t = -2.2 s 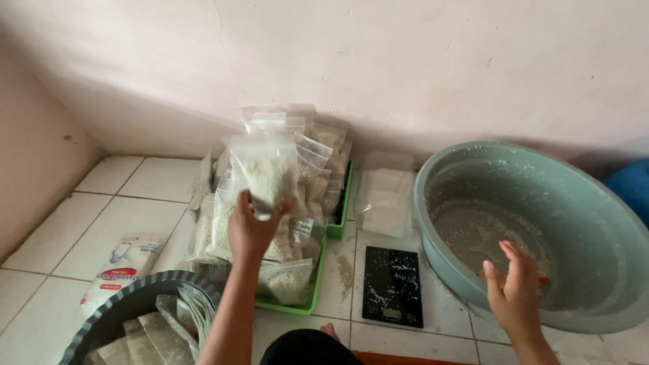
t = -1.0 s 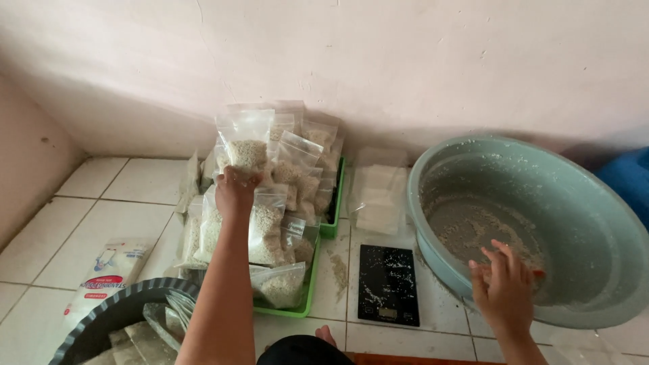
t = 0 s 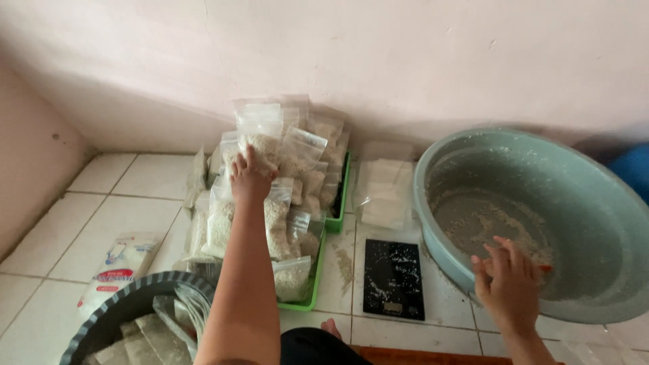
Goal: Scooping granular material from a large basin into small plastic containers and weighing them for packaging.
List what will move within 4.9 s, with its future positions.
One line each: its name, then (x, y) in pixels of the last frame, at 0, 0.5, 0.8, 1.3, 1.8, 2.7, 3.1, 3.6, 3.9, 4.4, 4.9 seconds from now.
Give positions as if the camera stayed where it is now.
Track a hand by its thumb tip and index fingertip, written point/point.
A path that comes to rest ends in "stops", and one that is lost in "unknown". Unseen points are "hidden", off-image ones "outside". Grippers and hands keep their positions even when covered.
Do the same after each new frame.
small clear zip bag: hidden hidden hidden hidden hidden hidden hidden hidden (378, 198) (385, 228) (401, 271)
left hand: (274, 173)/(247, 146) (360, 209)/(361, 219) (400, 318)/(389, 311) (375, 235)/(364, 232) (374, 222)/(366, 219) (368, 217)/(360, 217) (370, 219)/(365, 221) (370, 216)/(360, 214) (366, 216)/(365, 215) (364, 232)/(367, 232) (367, 269)/(356, 258)
right hand: (477, 262)/(489, 251) (477, 266)/(487, 253) (435, 280)/(438, 264) (437, 320)/(436, 311) (430, 320)/(429, 304) (432, 322)/(431, 307) (431, 322)/(430, 306) (431, 322)/(431, 306) (431, 324)/(430, 309) (428, 305)/(431, 294) (425, 283)/(410, 297)

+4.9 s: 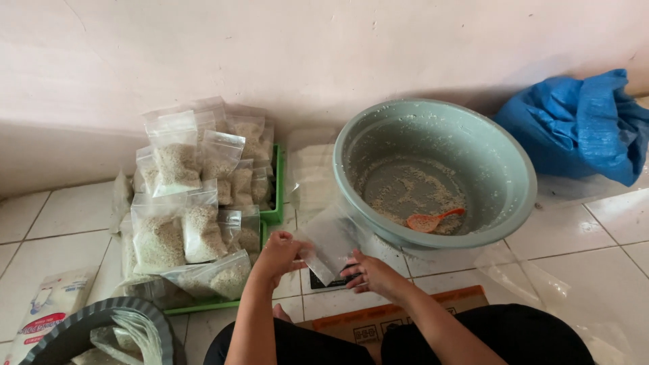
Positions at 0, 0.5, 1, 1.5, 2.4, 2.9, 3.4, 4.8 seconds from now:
small clear zip bag: (333, 241) (342, 242) (336, 250) (336, 233) (334, 237) (333, 232) (345, 235) (358, 234)
left hand: (299, 245)/(291, 239) (328, 238)/(312, 242) (330, 223)/(320, 236) (332, 232)/(326, 227) (342, 242)/(338, 234) (346, 242)/(337, 239) (337, 248)/(330, 234) (363, 265)/(350, 209)
right hand: (353, 246)/(346, 264) (352, 251)/(352, 247) (348, 254)/(344, 247) (345, 257)/(349, 229) (341, 244)/(342, 223) (348, 246)/(346, 236) (363, 239)/(358, 228) (369, 230)/(367, 221)

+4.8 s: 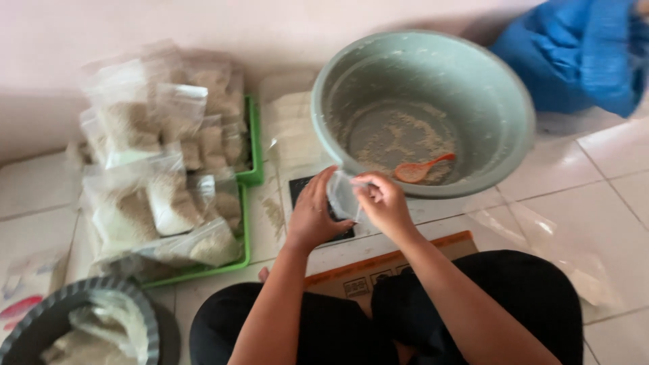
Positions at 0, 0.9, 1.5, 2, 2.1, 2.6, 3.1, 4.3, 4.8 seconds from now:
small clear zip bag: (346, 195) (346, 121) (351, 132) (348, 131) (347, 131) (345, 131) (345, 130) (355, 130) (356, 135)
orange plastic spoon: (418, 169) (418, 169) (418, 169) (401, 174) (400, 165) (372, 159) (401, 148) (434, 140) (440, 134)
left hand: (353, 227)/(335, 167) (377, 134)/(329, 97) (364, 148)/(339, 112) (359, 148)/(334, 117) (359, 148)/(334, 117) (359, 148)/(331, 117) (358, 150)/(331, 118) (361, 152)/(340, 121) (367, 156)/(339, 125)
right hand: (358, 190)/(356, 179) (455, 156)/(458, 155) (442, 149)/(445, 149) (428, 167)/(428, 167) (424, 155)/(424, 159) (387, 149)/(383, 154) (428, 143)/(422, 143) (465, 152)/(461, 149) (461, 143)/(460, 142)

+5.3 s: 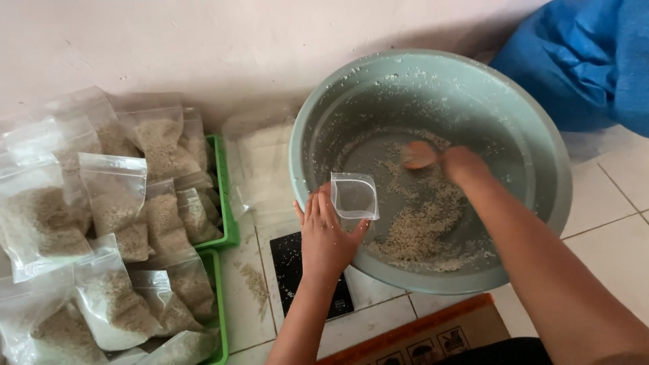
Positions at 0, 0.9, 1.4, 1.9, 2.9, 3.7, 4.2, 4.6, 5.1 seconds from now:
small clear zip bag: (354, 197) (352, 194) (353, 196) (351, 195) (352, 193) (367, 199) (399, 185) (400, 183) (393, 186)
orange plastic spoon: (421, 156) (379, 197) (423, 199) (427, 207) (412, 232) (419, 196) (469, 152) (423, 173) (422, 160)
left hand: (368, 221)/(330, 190) (366, 223)/(331, 187) (368, 224)/(331, 189) (368, 221)/(330, 187) (369, 220)/(331, 188) (381, 225)/(343, 187) (410, 217)/(371, 168) stops
right hand: (449, 162)/(447, 167) (390, 203)/(383, 202) (457, 197)/(453, 197) (467, 194)/(452, 195) (431, 221)/(426, 218) (470, 199)/(461, 195) (540, 163)/(525, 157) (474, 182)/(455, 182) (475, 175)/(461, 167)

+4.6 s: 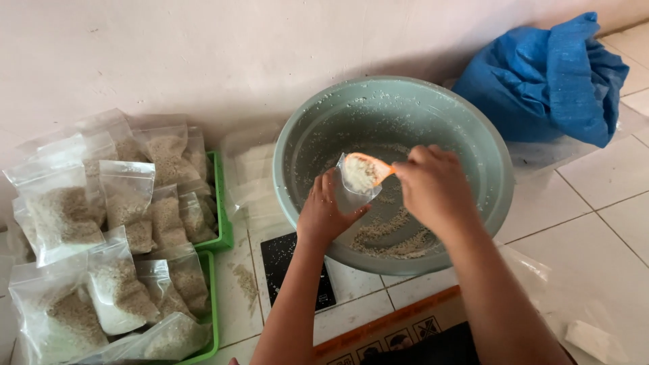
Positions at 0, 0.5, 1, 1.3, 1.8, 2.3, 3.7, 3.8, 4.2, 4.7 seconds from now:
small clear zip bag: (356, 181) (349, 184) (313, 190) (304, 187) (307, 189) stops
orange plastic spoon: (368, 169) (363, 157) (396, 152) (370, 187) (341, 215) (366, 188) (407, 168) (403, 159) (345, 153) (353, 190)
left hand: (369, 209)/(333, 171) (365, 206)/(329, 170) (337, 211)/(295, 180) (327, 206)/(284, 180) (326, 208)/(287, 179) stops
right hand: (407, 174)/(394, 176) (404, 167)/(394, 161) (431, 164)/(431, 162) (393, 188)/(396, 187) (361, 205)/(358, 205) (391, 187)/(389, 190) (415, 170)/(423, 169) (412, 158)/(414, 161) (371, 156)/(367, 163) (382, 178)/(379, 181)

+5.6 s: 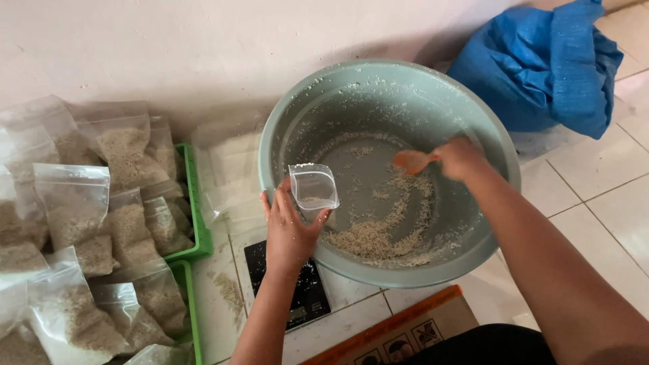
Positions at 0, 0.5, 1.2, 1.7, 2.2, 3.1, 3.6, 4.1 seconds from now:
small clear zip bag: (313, 188) (313, 187) (314, 186) (312, 186) (312, 186) (316, 184) (359, 194) (349, 192)
orange plastic spoon: (413, 161) (429, 162) (436, 197) (388, 220) (377, 211) (366, 213) (412, 151) (373, 164)
left hand: (332, 211)/(294, 184) (331, 211)/(294, 185) (331, 208)/(293, 182) (331, 210)/(292, 183) (331, 210)/(292, 184) (338, 210)/(294, 178) (370, 224)/(332, 172) (365, 215)/(318, 173)
right hand: (445, 164)/(437, 160) (459, 161)/(452, 156) (457, 178)/(453, 180) (414, 205)/(412, 210) (407, 201)/(403, 202) (401, 201)/(395, 203) (479, 164)/(468, 154) (436, 177)/(420, 166)

